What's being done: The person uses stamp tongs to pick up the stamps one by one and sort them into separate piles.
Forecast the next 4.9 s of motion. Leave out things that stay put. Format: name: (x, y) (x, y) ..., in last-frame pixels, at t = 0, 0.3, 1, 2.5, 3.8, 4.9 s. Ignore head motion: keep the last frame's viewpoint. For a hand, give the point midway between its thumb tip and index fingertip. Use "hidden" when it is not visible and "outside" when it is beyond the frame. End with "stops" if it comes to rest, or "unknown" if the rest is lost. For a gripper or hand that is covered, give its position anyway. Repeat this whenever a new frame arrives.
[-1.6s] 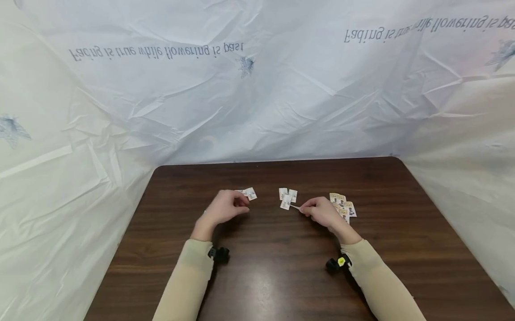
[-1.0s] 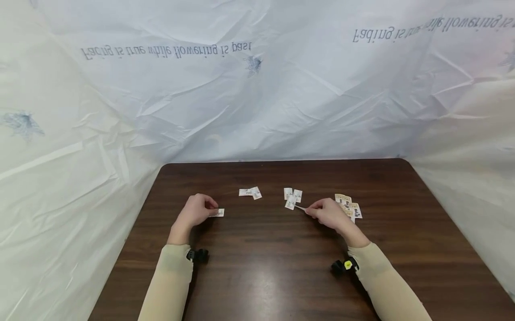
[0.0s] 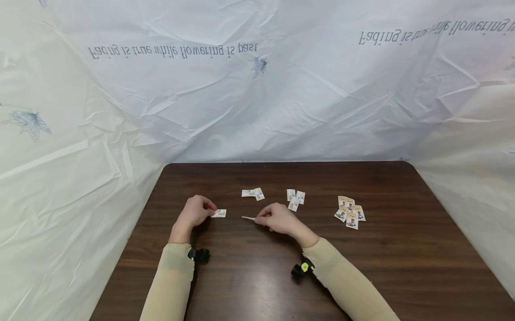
metal stamp tongs: (252, 218) (236, 220) (228, 217) (262, 227) (260, 223) (268, 227)
white postage stamp: (219, 213) (219, 213) (218, 214) (254, 220) (251, 226) (256, 224)
left hand: (214, 213) (214, 213) (214, 213) (251, 222) (248, 223) (255, 228)
right hand: (257, 222) (240, 224) (232, 220) (266, 231) (265, 226) (273, 232)

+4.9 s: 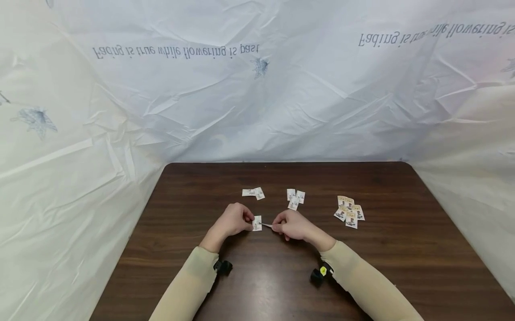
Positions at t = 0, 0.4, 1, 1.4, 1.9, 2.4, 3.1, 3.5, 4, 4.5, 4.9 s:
metal stamp tongs: (269, 226) (269, 226) (273, 223) (303, 211) (315, 211) (314, 212) (318, 215) (277, 199) (264, 195) stops
white postage stamp: (257, 223) (257, 223) (261, 221) (292, 207) (304, 205) stops
left hand: (255, 227) (255, 227) (258, 223) (259, 219) (251, 201) (247, 192) stops
right hand: (273, 230) (274, 230) (279, 229) (308, 217) (321, 217) (320, 218) (323, 220) (284, 203) (267, 198) stops

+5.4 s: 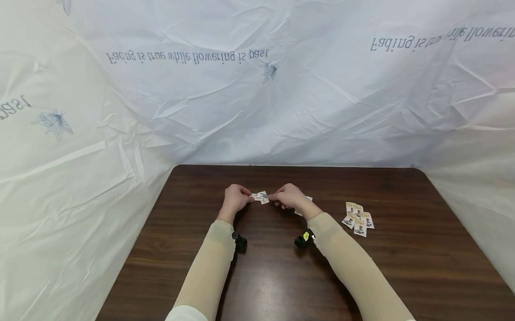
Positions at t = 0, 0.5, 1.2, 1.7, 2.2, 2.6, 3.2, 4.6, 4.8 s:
metal stamp tongs: (268, 197) (267, 198) (265, 197) (265, 197) (265, 198) (274, 209) (284, 228) stops
white postage stamp: (257, 196) (255, 196) (256, 196) (256, 196) (256, 196) (263, 205) (276, 223) (274, 225) (275, 229)
left hand: (253, 198) (253, 198) (253, 197) (254, 198) (253, 198) (257, 203) (271, 224) (273, 224) (275, 230)
right hand: (272, 200) (271, 201) (268, 200) (266, 200) (268, 199) (276, 212) (289, 233) (289, 231) (290, 235)

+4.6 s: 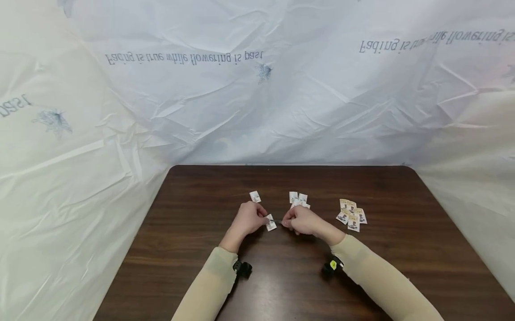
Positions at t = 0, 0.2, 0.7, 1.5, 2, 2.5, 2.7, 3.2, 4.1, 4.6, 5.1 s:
metal stamp tongs: (280, 223) (280, 227) (280, 229) (288, 221) (317, 207) (322, 205) (321, 206) (320, 206) (303, 198) (267, 197) (265, 196)
white postage stamp: (270, 222) (271, 226) (270, 226) (278, 218) (308, 202) stops
left hand: (269, 221) (271, 227) (271, 228) (272, 219) (267, 210) (253, 198) stops
right hand: (285, 227) (286, 232) (284, 234) (293, 227) (322, 211) (327, 208) (327, 208) (326, 209) (304, 199) (273, 199) (270, 198)

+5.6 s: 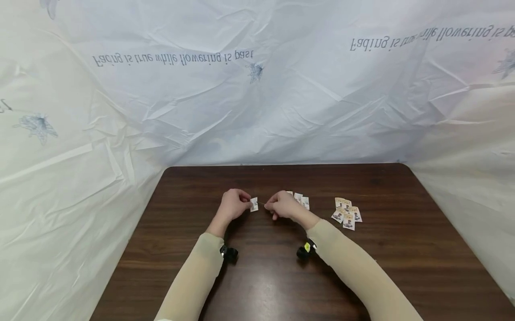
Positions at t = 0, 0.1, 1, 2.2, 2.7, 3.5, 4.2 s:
metal stamp tongs: (263, 205) (266, 212) (269, 223) (285, 207) (294, 204) (299, 207) (327, 195)
white postage stamp: (253, 204) (256, 212) (260, 220) (276, 205) (284, 200) stops
left hand: (252, 203) (255, 210) (260, 222) (266, 213) (268, 210) (267, 207) (256, 204)
right hand: (266, 209) (269, 217) (275, 227) (291, 212) (299, 206) (303, 210) (333, 200)

